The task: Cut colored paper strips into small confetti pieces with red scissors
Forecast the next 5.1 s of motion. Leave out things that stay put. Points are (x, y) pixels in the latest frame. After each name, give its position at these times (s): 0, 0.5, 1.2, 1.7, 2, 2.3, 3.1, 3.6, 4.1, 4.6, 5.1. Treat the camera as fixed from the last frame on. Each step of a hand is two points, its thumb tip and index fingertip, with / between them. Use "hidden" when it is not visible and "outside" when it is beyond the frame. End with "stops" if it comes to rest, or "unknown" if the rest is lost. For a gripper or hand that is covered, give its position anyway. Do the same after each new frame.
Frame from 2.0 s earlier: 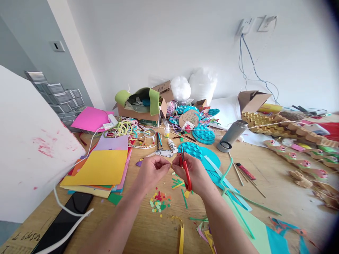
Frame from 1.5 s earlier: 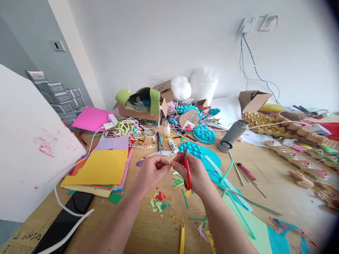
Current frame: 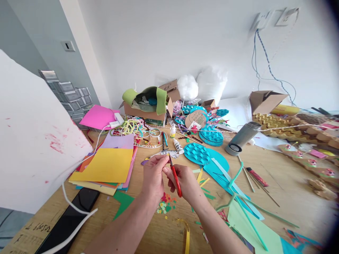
red-handled scissors: (175, 176) (177, 175) (177, 177) (178, 176) (179, 177) (179, 177) (180, 178) stops
right hand: (161, 168)/(169, 180) (162, 168)/(171, 180) (162, 171)/(173, 183) (164, 170)/(171, 181) (164, 170)/(171, 181) (163, 170)/(173, 181) (164, 172)/(174, 183) stops

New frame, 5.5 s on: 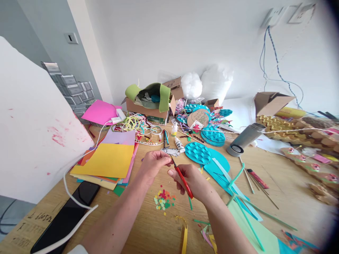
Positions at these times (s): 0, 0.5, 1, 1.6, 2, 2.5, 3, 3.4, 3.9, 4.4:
red-handled scissors: (182, 178) (182, 178) (182, 178) (181, 178) (182, 178) (182, 178) (183, 177) (196, 183) (218, 207) (216, 210)
left hand: (173, 159)/(173, 161) (173, 159)/(172, 160) (173, 159)/(172, 160) (172, 159)/(171, 161) (172, 160)/(171, 161) (172, 160)/(171, 161) (172, 159)/(172, 161) (164, 177)/(165, 177) (153, 190)/(155, 197) (154, 187)/(157, 193)
right hand: (165, 172)/(177, 182) (166, 171)/(177, 182) (165, 172)/(176, 182) (165, 173)/(177, 183) (165, 173)/(177, 182) (165, 172)/(177, 183) (166, 171)/(178, 183) (177, 183)/(194, 191) (198, 213)/(218, 212) (198, 219)/(218, 214)

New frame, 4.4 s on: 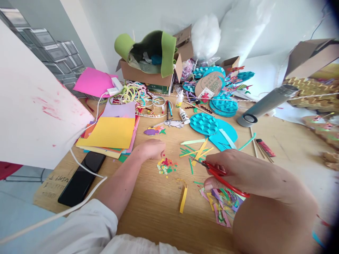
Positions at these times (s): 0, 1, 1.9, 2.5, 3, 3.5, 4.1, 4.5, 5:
red-handled scissors: (220, 176) (227, 179) (225, 176) (224, 176) (224, 175) (209, 146) (203, 144) (201, 145) (203, 142)
small pale green paper piece: hidden hidden hidden hidden hidden (175, 145) (186, 144) (185, 144) (186, 141)
left hand: (157, 156)/(160, 161) (163, 168)/(161, 171) (163, 170)/(162, 173) (162, 168)/(162, 172) (162, 169)/(162, 173) (175, 145)/(175, 145) (188, 143)/(185, 146) (187, 144)/(186, 147) (185, 140)/(184, 145)
right hand: (200, 183)/(221, 179) (206, 183)/(228, 181) (203, 182)/(225, 180) (202, 182)/(223, 179) (202, 182)/(223, 179) (192, 146)/(195, 147) (190, 145)/(191, 142) (190, 145)/(189, 143) (189, 142)/(190, 139)

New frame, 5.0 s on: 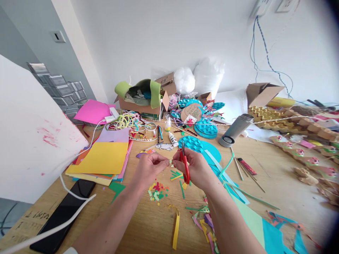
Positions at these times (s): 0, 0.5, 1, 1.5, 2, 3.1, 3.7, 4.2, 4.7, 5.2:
red-handled scissors: (185, 164) (185, 163) (185, 162) (184, 161) (186, 161) (183, 162) (174, 168) (170, 172) stops
small pale green paper piece: (171, 163) (170, 162) (172, 162) (172, 164) (170, 162) (171, 163) (163, 151) stops
left hand: (170, 162)/(170, 166) (171, 161)/(172, 164) (171, 160)/(171, 165) (172, 162)/(171, 165) (170, 163)/(170, 165) (172, 163)/(170, 166) (162, 151)/(163, 153) (161, 150)/(161, 153) (161, 150)/(161, 155) (160, 150)/(160, 156)
right hand: (174, 164)/(174, 161) (174, 162)/(175, 160) (173, 163)/(175, 159) (173, 163)/(175, 159) (173, 161)/(176, 160) (173, 162)/(174, 159) (160, 161)/(167, 169) (155, 163)/(163, 174) stops

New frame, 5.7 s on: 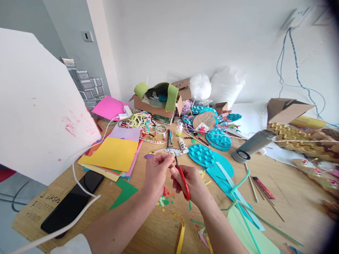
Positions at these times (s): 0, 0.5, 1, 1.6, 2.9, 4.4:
right hand: (167, 168)/(174, 181) (167, 168)/(172, 182) (167, 169)/(174, 182) (167, 170)/(176, 183) (167, 172)/(178, 185) (168, 173)/(179, 186)

